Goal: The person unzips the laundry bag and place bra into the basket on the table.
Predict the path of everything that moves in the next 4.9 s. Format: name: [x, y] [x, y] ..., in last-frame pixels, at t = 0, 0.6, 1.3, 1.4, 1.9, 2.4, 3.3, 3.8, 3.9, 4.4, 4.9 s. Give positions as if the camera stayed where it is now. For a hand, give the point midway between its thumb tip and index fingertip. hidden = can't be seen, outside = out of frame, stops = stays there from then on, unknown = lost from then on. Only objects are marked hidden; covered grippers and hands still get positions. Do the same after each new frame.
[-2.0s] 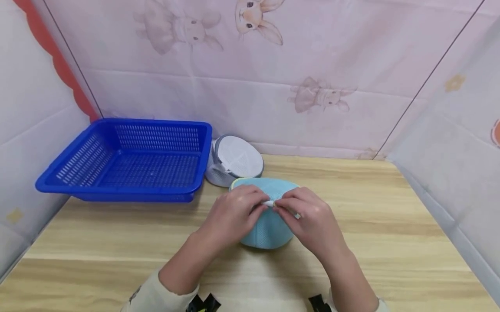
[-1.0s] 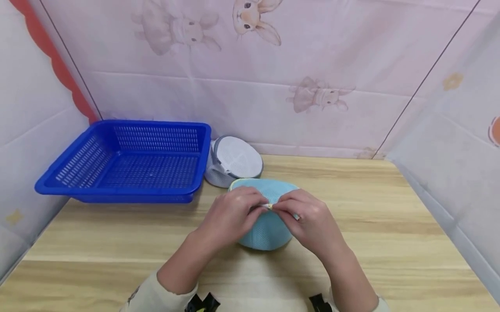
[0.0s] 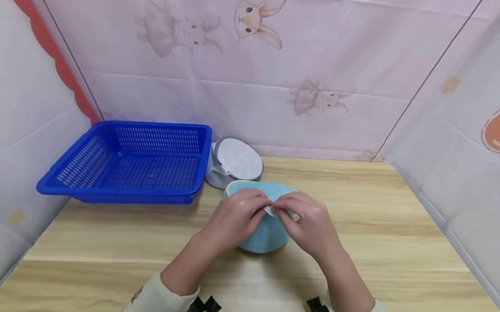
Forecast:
left hand: [266, 206] [264, 207] [263, 207] [263, 207] [258, 207] [262, 205] [264, 204] [264, 207] [266, 207] [262, 201] [256, 199]
right hand: [270, 209] [278, 210] [272, 212] [272, 212] [280, 214] [279, 215] [267, 203] [267, 202] [270, 202] [281, 197] [276, 199]

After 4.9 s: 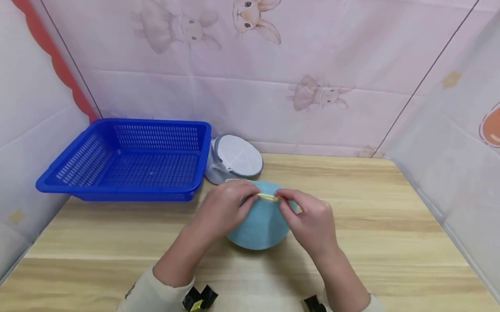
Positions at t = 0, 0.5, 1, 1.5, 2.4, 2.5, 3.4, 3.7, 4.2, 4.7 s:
left hand: [256, 196] [265, 202] [259, 197] [263, 201] [259, 198] [259, 198] [262, 201] [260, 199] [259, 195] [264, 198]

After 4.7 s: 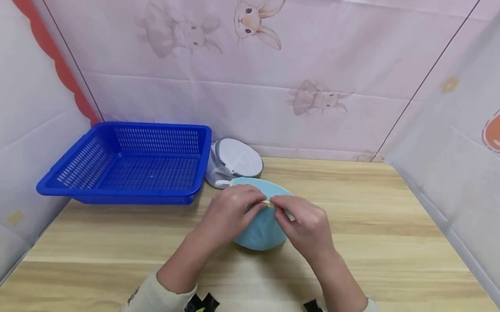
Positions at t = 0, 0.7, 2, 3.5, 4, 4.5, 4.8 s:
right hand: [272, 203] [277, 199] [279, 199] [275, 200] [270, 203] [280, 196] [274, 200]

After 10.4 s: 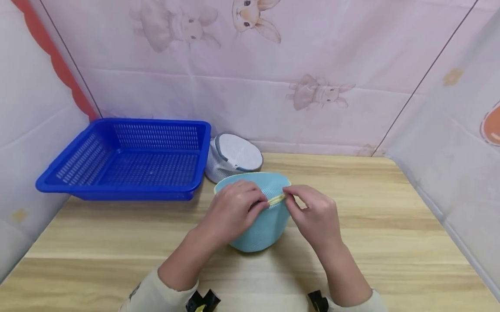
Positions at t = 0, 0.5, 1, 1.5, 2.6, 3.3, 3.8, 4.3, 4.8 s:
right hand: [282, 192] [274, 199] [283, 194] [272, 199] [269, 201] [276, 197] [272, 199] [279, 195] [269, 207]

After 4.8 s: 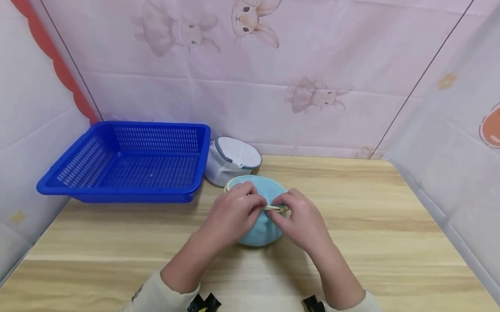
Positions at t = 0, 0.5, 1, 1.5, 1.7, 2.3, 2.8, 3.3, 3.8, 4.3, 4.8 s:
black fabric garment: hidden [265, 198] [265, 198] [274, 202] [275, 201] [282, 206] [263, 164] [182, 164] [186, 173] [191, 184] [191, 184]
yellow and black garment: hidden hidden hidden hidden [284, 216] [284, 216] [284, 216] [284, 216] [284, 216] [285, 225] [284, 203]
left hand: [260, 206] [261, 204] [254, 208] [262, 199] [263, 198] [274, 207] [254, 157] [180, 162] [209, 167] [262, 227] [268, 208]
right hand: [268, 209] [297, 193] [292, 216] [291, 215] [285, 219] [282, 216] [286, 218] stops

